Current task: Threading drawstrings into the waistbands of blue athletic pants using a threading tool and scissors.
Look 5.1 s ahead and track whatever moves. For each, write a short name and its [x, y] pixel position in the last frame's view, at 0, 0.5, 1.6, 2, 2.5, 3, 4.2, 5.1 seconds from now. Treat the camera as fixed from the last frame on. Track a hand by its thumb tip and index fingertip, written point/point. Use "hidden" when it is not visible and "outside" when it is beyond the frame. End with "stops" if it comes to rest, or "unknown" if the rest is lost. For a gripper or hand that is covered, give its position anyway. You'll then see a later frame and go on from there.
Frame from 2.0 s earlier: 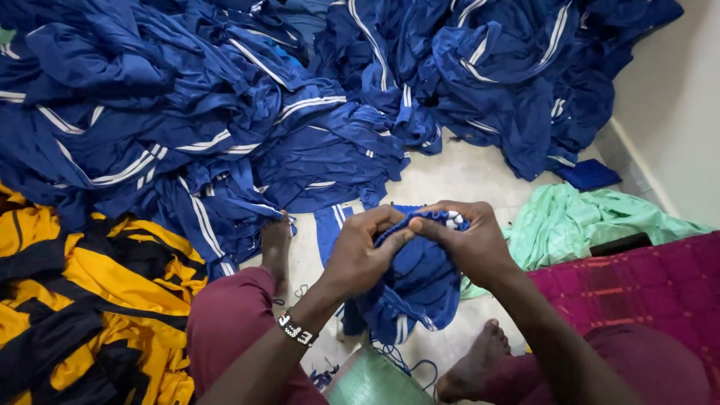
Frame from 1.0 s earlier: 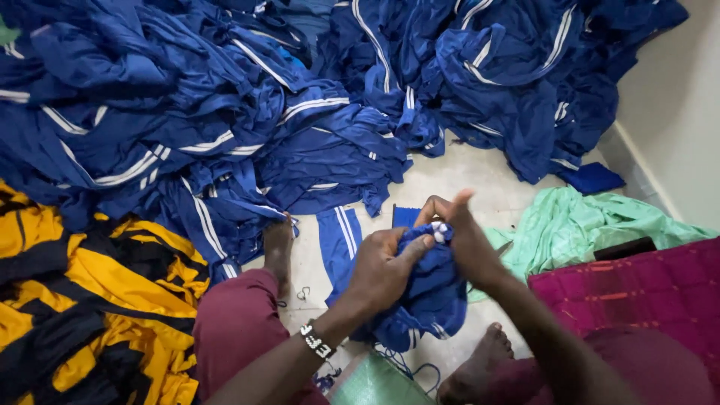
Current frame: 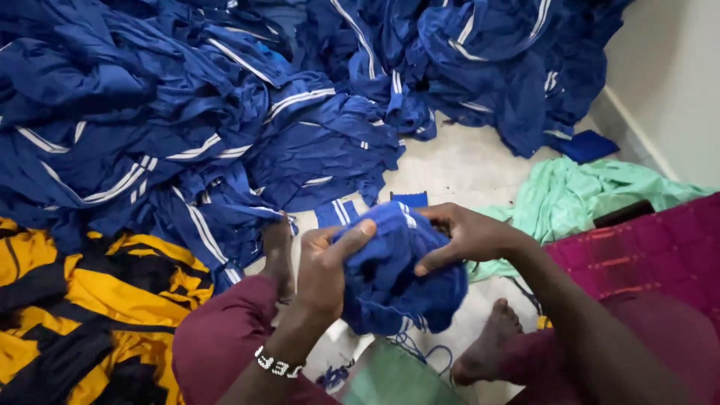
blue athletic pants with white stripes: [399, 272] [396, 281] [438, 236] [430, 258] [434, 264] [410, 265] [444, 249] [355, 259]
left hand: [377, 230]/[358, 262] [355, 286]/[337, 329] [386, 214]/[409, 187] [437, 215]/[432, 219] [430, 184]/[427, 182] [434, 158]/[444, 140] [474, 216]/[474, 212] [320, 194]/[314, 212]
right hand: [417, 268]/[399, 244] [472, 236]/[466, 228] [477, 157]/[479, 167] [438, 185]/[435, 198] [434, 176]/[430, 192] [440, 157]/[438, 164] [526, 110]/[502, 136] [503, 169]/[508, 167]

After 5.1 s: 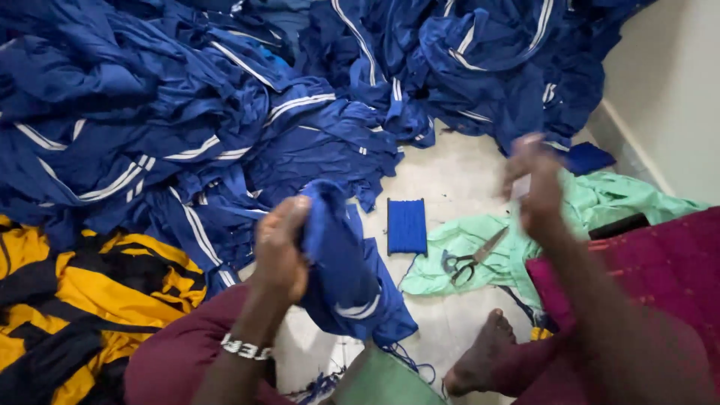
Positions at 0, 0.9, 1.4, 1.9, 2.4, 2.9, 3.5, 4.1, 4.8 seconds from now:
blue athletic pants with white stripes: [347, 268] [414, 274] [402, 262] [388, 263] [356, 271] [368, 279] [372, 284] [380, 280] [385, 279]
black-handled metal scissors: [477, 256] [477, 256] [477, 256] [477, 256] [477, 256] [477, 256] [468, 242] [482, 243] [490, 271]
thin metal threading tool: [529, 152] [465, 174] [487, 155] hidden hidden hidden hidden hidden hidden
blue drawstring cord: [412, 362] [394, 244] [378, 203] [402, 358] stops
left hand: [314, 202]/[308, 219] [396, 247]/[397, 235] [362, 203]/[367, 203] [349, 214]/[347, 222] [227, 215]/[240, 222] [314, 234]/[320, 242] [387, 254]/[382, 259] [359, 271]/[366, 279] [369, 268]/[370, 271]
right hand: [498, 182]/[503, 180] [447, 212]/[470, 200] [464, 192]/[485, 186] [434, 199]/[442, 197] [502, 297]/[518, 300] [429, 329]/[446, 315] [445, 270]/[466, 274] [460, 269]/[484, 268] [474, 284]/[473, 289]

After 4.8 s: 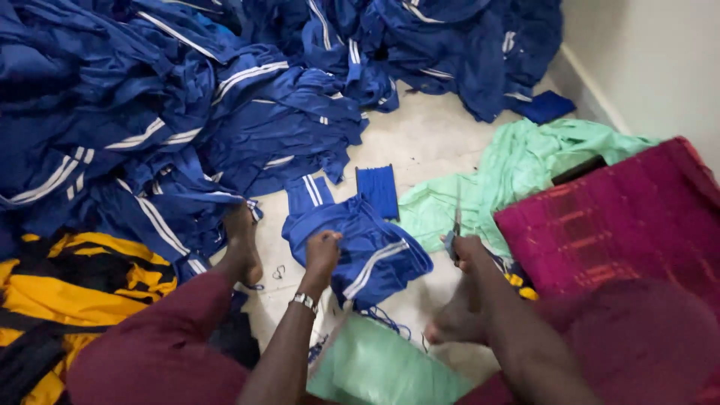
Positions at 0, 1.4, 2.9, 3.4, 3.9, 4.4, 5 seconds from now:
blue athletic pants with white stripes: [358, 245] [353, 242] [346, 237] [81, 133] outside hidden hidden
black-handled metal scissors: [457, 225] [439, 212] [438, 219] stops
thin metal threading tool: hidden hidden hidden hidden hidden [349, 276] [376, 264]
blue drawstring cord: [385, 320] [385, 320] [385, 320] [367, 282] [353, 280] [352, 280] [364, 280]
left hand: [340, 236]/[342, 239] [358, 257]/[360, 264] [414, 252]/[405, 246] [266, 206]/[255, 208] outside [324, 278]/[318, 267] [350, 271]/[350, 275]
right hand: [446, 240]/[446, 245] [431, 237]/[450, 232] [420, 243]/[425, 252] [393, 245]/[402, 255] [364, 256]/[372, 265] [356, 236]/[356, 248] [380, 237]/[374, 235]

